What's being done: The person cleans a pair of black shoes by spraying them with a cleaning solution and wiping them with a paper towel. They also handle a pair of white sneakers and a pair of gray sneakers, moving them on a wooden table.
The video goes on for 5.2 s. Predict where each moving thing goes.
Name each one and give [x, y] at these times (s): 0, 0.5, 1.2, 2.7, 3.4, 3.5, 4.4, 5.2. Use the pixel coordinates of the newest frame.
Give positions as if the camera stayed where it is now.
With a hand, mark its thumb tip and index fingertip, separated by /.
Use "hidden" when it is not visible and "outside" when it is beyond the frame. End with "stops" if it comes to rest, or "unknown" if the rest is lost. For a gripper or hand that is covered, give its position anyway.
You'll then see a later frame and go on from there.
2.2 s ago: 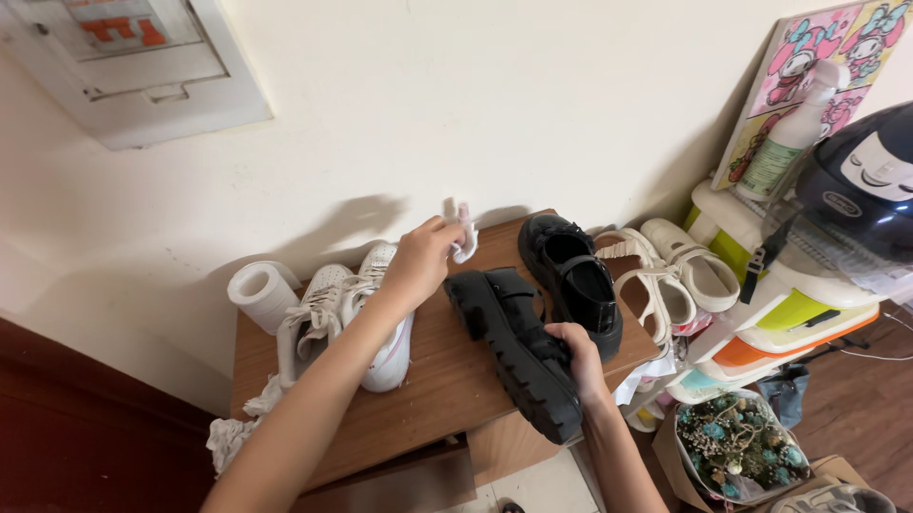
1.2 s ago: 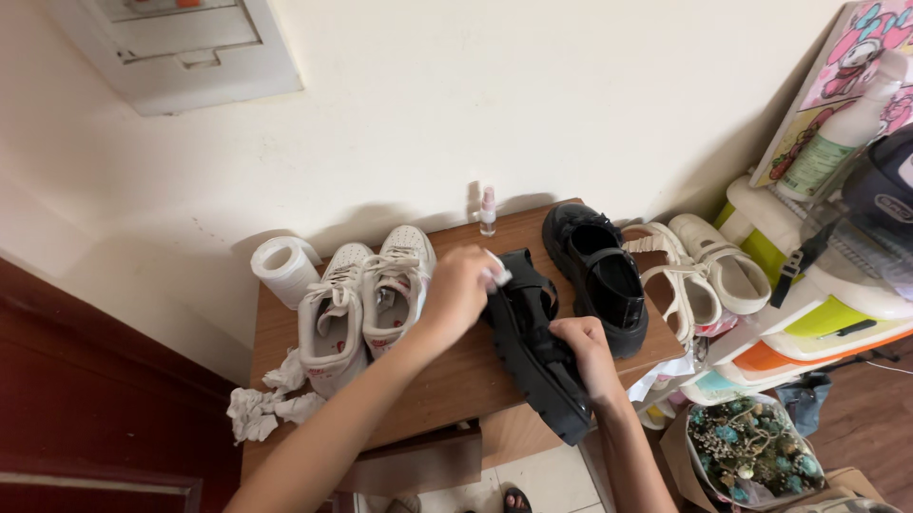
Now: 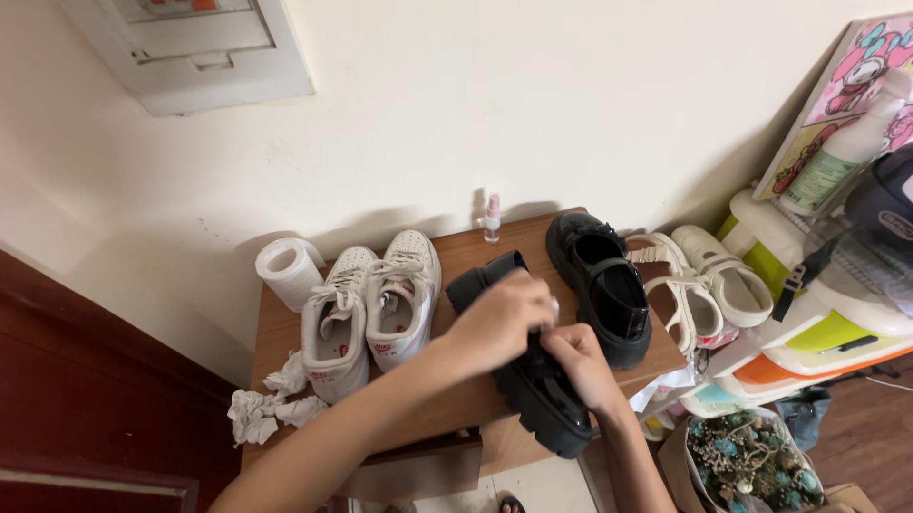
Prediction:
crumpled white paper towel: [552, 306] [490, 215] [506, 277] [468, 250] [453, 280] [457, 286] [466, 269] [436, 276]
left hand: [525, 311]/[543, 316] [487, 229]/[492, 232] [486, 280]/[493, 274] [460, 248]/[467, 240] [445, 282]/[446, 273] [450, 290]/[451, 280] [464, 281]/[465, 273] [439, 278]/[433, 267]
right hand: [545, 335]/[558, 361] [550, 336]/[566, 364] [554, 332]/[569, 360] [504, 354]/[514, 343] [482, 358]/[476, 322] [479, 361]/[478, 325] [524, 333]/[500, 328] [493, 287]/[509, 296]

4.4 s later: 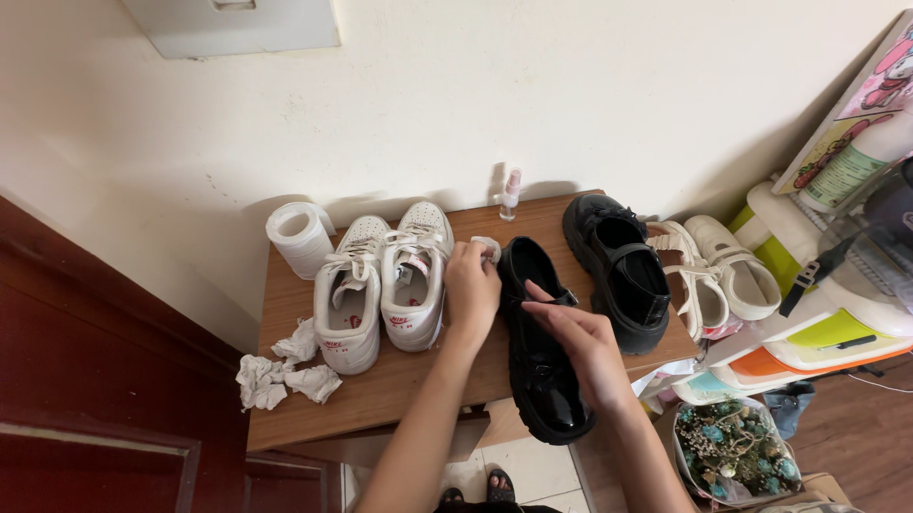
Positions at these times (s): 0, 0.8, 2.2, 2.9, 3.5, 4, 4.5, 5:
black patent platform shoe: [541, 342] [543, 344] [548, 229] [561, 267] [575, 345] [615, 368] [580, 338] [587, 340]
crumpled white paper towel: [486, 248] [465, 253] [542, 277] [549, 194] [511, 259] [644, 328] [499, 259] [544, 317]
left hand: [484, 259]/[486, 251] [468, 255]/[463, 243] [525, 294]/[540, 288] [532, 200]/[553, 204] [503, 259]/[518, 250] [619, 343]/[633, 342] [495, 264]/[498, 254] [539, 333]/[545, 325]
right hand: [550, 316]/[524, 309] [515, 268]/[530, 278] [543, 313]/[547, 288] [591, 286]/[577, 253] [647, 349]/[628, 341] [679, 317]/[653, 327] [645, 323]/[657, 345] [661, 325]/[671, 345]

